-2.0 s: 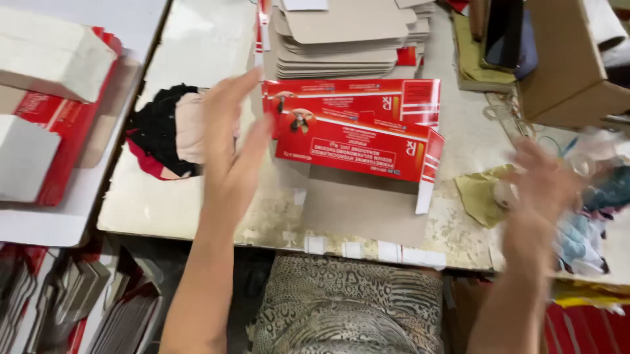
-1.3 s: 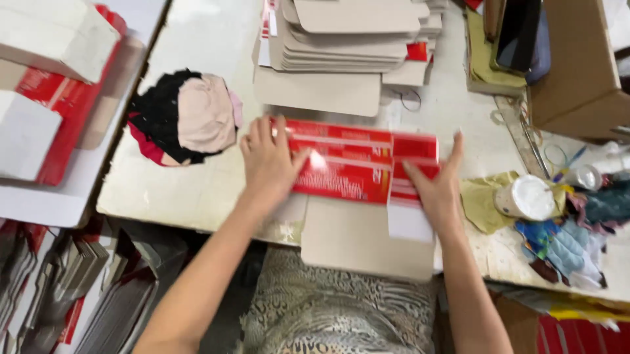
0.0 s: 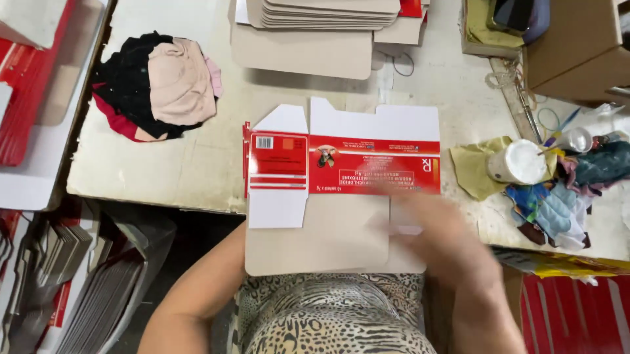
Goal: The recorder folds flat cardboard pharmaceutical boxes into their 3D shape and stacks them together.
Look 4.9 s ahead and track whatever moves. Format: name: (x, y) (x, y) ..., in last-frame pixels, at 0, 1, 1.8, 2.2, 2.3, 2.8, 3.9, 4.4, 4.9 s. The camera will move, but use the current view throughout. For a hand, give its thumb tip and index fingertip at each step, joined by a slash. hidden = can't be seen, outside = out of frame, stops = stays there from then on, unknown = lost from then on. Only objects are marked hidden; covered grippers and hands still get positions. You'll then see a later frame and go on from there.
red and white medicine carton: (340, 187) (345, 219) (346, 218) (363, 215) (375, 215) (380, 216) (356, 213) (348, 215) (338, 219)
left hand: (334, 183)/(325, 152) (265, 153)/(296, 135) (256, 170)/(247, 140) (292, 193)/(265, 141) (314, 215)/(282, 155) (314, 213)/(280, 161) (318, 209)/(281, 166) (317, 206)/(280, 180) (320, 205)/(295, 166)
right hand: (368, 236)/(363, 182) (435, 196)/(475, 142) (381, 194)/(431, 151) (390, 198)/(432, 159) (398, 196)/(452, 154) (421, 186)/(463, 145) (456, 171)/(441, 164) (344, 166)/(332, 147) (396, 183)/(399, 160)

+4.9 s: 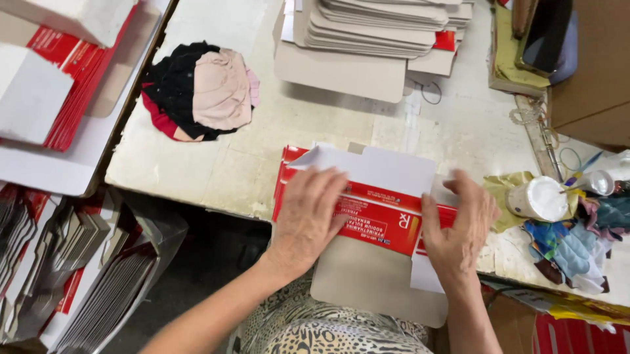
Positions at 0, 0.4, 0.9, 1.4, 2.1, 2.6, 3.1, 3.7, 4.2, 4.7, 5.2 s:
red and white medicine carton: (369, 224) (386, 229) (400, 241) (401, 235) (295, 188) stops
red and white medicine carton: hidden hidden hidden hidden outside outside (359, 188) (411, 213) (362, 216) (375, 221) (386, 221)
left hand: (348, 209)/(333, 169) (392, 159)/(397, 138) (405, 239)/(391, 238) (403, 223)/(389, 216) (373, 194)/(359, 146) (375, 189)/(363, 145) (347, 193)/(341, 172) (337, 160)/(332, 123) (283, 154)/(309, 145) (329, 194)/(311, 144) (344, 218)/(314, 160)
right hand: (424, 198)/(432, 175) (453, 207)/(543, 180) (400, 195)/(406, 122) (451, 194)/(474, 135) unknown

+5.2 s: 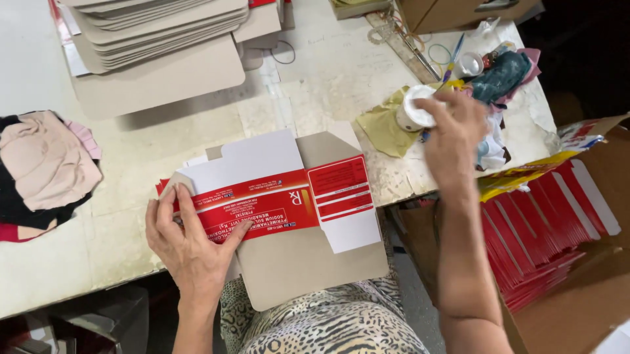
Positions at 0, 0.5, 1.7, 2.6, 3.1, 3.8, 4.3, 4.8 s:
red and white medicine carton: (285, 211) (280, 212) (240, 237) (241, 254) (250, 264) (257, 226) (142, 250) (142, 250)
left hand: (252, 226)/(182, 191) (248, 222)/(178, 192) (241, 226)/(178, 216) (267, 234)/(253, 235) (279, 228)/(264, 225) (277, 193)/(258, 150) (290, 190)/(254, 144) (290, 188)/(255, 142)
right hand: (421, 127)/(408, 107) (373, 125)/(364, 112) (245, 195)/(194, 193) (296, 206)/(274, 137) (277, 183)/(218, 132) (305, 140)/(293, 103) unknown

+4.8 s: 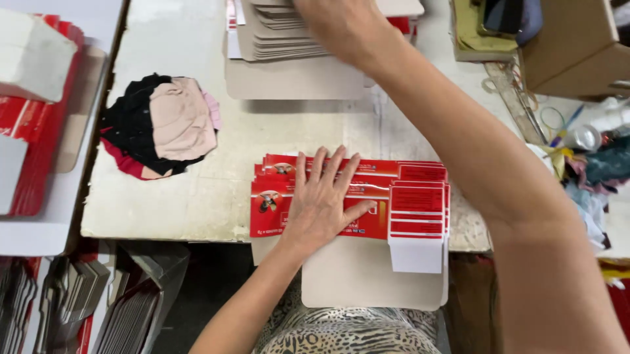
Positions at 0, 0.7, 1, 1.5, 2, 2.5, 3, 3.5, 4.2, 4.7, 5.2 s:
red and white medicine carton: (384, 8) (359, 200) (384, 218) (341, 246) (340, 224) (341, 228) (351, 227) (351, 228) (352, 225) (348, 230) (345, 236)
left hand: (373, 206)/(355, 156) (316, 186)/(310, 147) (294, 174)/(281, 136) (259, 209)/(289, 185) (276, 197)/(241, 160) (316, 223)/(266, 173) (328, 233)/(275, 181) (326, 231)/(275, 182) (326, 230)/(275, 189) (327, 228)/(276, 202) (327, 227)/(313, 184)
right hand: (321, 18)/(306, 2) (454, 149)/(515, 88) (514, 172)/(598, 123) (412, 210)/(454, 155) (391, 206)/(444, 163) (396, 205)/(467, 159) (542, 191)/(522, 172) (461, 179)/(455, 167) (480, 186)/(488, 177) (307, 186)/(276, 175) (408, 210)/(445, 186)

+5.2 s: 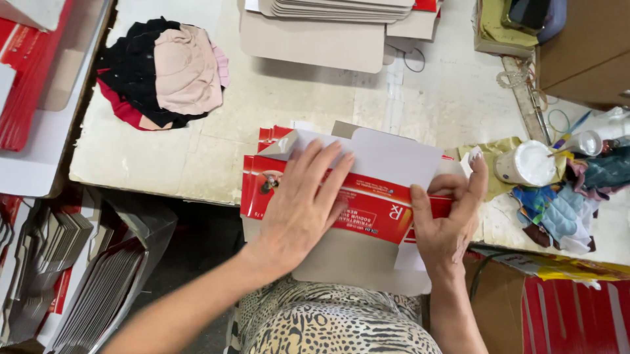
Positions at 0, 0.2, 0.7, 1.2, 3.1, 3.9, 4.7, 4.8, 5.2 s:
red and white medicine carton: (359, 206) (375, 213) (372, 223) (396, 239) (257, 181) (257, 181) (257, 181) (257, 181) hidden
red and white medicine carton: hidden hidden hidden hidden outside (330, 154) (410, 181) (408, 199) (388, 198)
left hand: (342, 196)/(337, 147) (367, 149)/(395, 103) (391, 231)/(372, 223) (413, 233)/(394, 223) (375, 190)/(367, 134) (330, 179)/(322, 151) (280, 137)/(271, 104) (311, 144)/(295, 104) (265, 141)/(293, 118)
right hand: (423, 187)/(467, 164) (456, 186)/(533, 161) (415, 217)/(429, 142) (416, 196)/(410, 122) outside (528, 101)/(592, 40) (558, 182)/outside (551, 210)/outside (474, 206)/(537, 136)

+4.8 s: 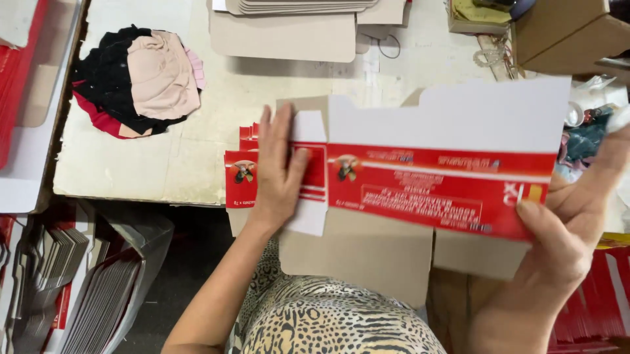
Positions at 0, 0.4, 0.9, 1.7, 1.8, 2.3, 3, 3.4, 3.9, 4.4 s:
red and white medicine carton: (389, 192) (369, 192) (331, 191) (352, 188) (352, 189) (357, 193) (354, 190) (354, 188) (356, 198) (363, 219)
left hand: (290, 143)/(272, 104) (243, 143)/(272, 118) (234, 153)/(248, 122) (311, 184)/(280, 139) (324, 194)/(279, 144) (325, 197)/(276, 145) (323, 192)/(277, 165) (320, 195)/(277, 167) (371, 138)/(385, 102) (380, 233)/(358, 226)
right hand: (529, 194)/(625, 129) (451, 195)/(512, 122) (393, 174)/(472, 133) (397, 173)/(478, 126) (407, 165)/(482, 117) (472, 154)/(458, 142) (340, 160)/(309, 132) (353, 173)/(328, 148) (458, 178)/(548, 158) (391, 187)/(397, 104)

